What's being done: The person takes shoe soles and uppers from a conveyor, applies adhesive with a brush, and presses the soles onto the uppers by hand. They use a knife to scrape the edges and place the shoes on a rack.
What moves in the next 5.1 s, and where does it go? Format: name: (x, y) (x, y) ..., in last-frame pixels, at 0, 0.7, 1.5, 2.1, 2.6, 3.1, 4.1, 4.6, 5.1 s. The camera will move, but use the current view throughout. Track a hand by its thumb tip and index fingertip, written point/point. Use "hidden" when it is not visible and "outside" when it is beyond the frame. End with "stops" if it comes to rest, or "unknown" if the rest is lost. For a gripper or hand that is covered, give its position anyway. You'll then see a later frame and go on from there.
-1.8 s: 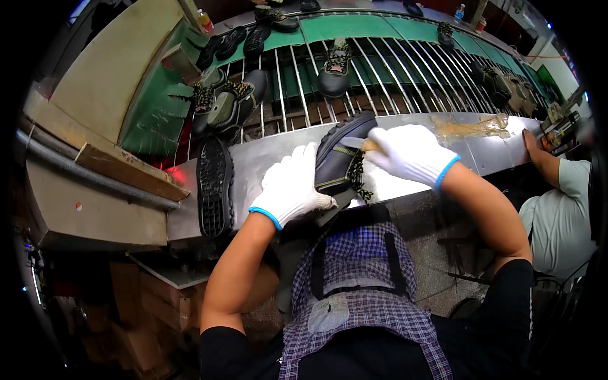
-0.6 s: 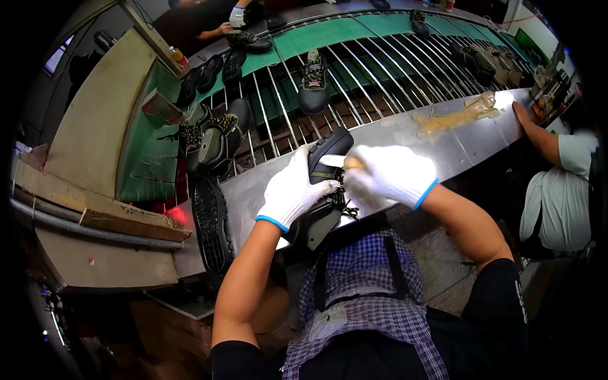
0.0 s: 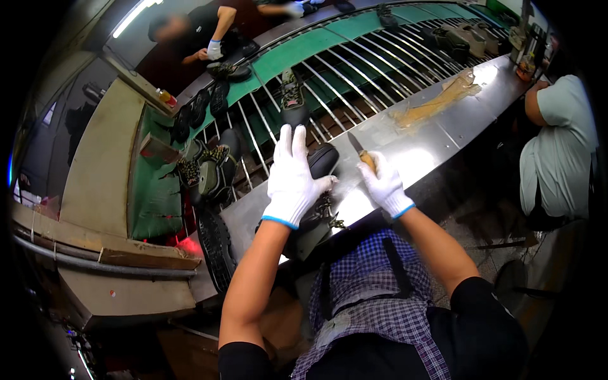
black work shoe with yellow-flecked laces: (310, 195) (296, 217) (296, 215) (302, 207) (302, 209) (299, 208) (302, 206) (292, 222) (279, 220)
knife with wooden handle: (364, 155) (349, 179) (301, 226) (346, 188) (337, 186) (324, 184) (334, 188) (337, 193) (362, 170)
left hand: (330, 180)/(300, 132) (274, 250)/(243, 224) (292, 233)/(277, 203) (313, 217)/(288, 173) (320, 214)/(295, 168) (318, 211)/(291, 166) (316, 206)/(295, 168) (327, 209)/(322, 167) (353, 237)/(346, 214)
right hand: (359, 166)/(366, 155) (343, 186)/(346, 173) (311, 241)/(321, 227) (348, 198)/(356, 189) (337, 193)/(345, 192) (324, 191)/(333, 194) (332, 189)/(341, 190) (339, 190)/(351, 207) (362, 175)/(371, 173)

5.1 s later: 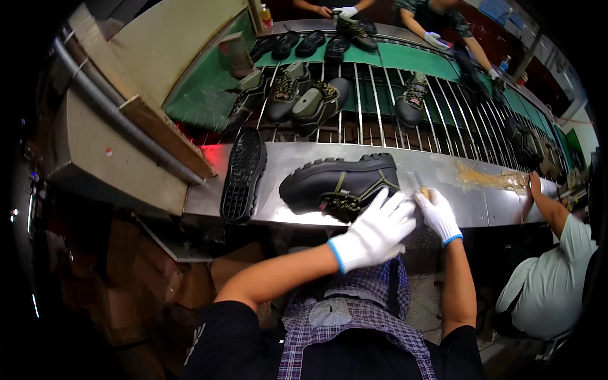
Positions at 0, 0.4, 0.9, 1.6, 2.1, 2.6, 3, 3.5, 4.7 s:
black work shoe with yellow-flecked laces: (340, 186) (336, 190) (346, 186) (344, 185) (338, 186) (337, 188) (392, 143) (473, 112) (473, 112)
knife with wooden handle: (422, 189) (379, 164) (426, 181) (365, 188) (443, 178) (443, 185) stops
left hand: (397, 239)/(407, 217) (316, 187)/(297, 142) (332, 195)/(325, 154) (337, 196)/(340, 164) (302, 207)/(280, 157) (303, 217)/(288, 184) (369, 199)/(390, 176) (297, 203)/(289, 188) (291, 198)/(286, 191)
right hand: (417, 193)/(421, 196) (379, 181)/(385, 170) (421, 188)/(425, 190) (363, 196)/(381, 194) (435, 181)/(447, 175) (327, 215)/(321, 170) (389, 167)/(416, 139) (432, 105)/(445, 97) (411, 134)/(420, 110)

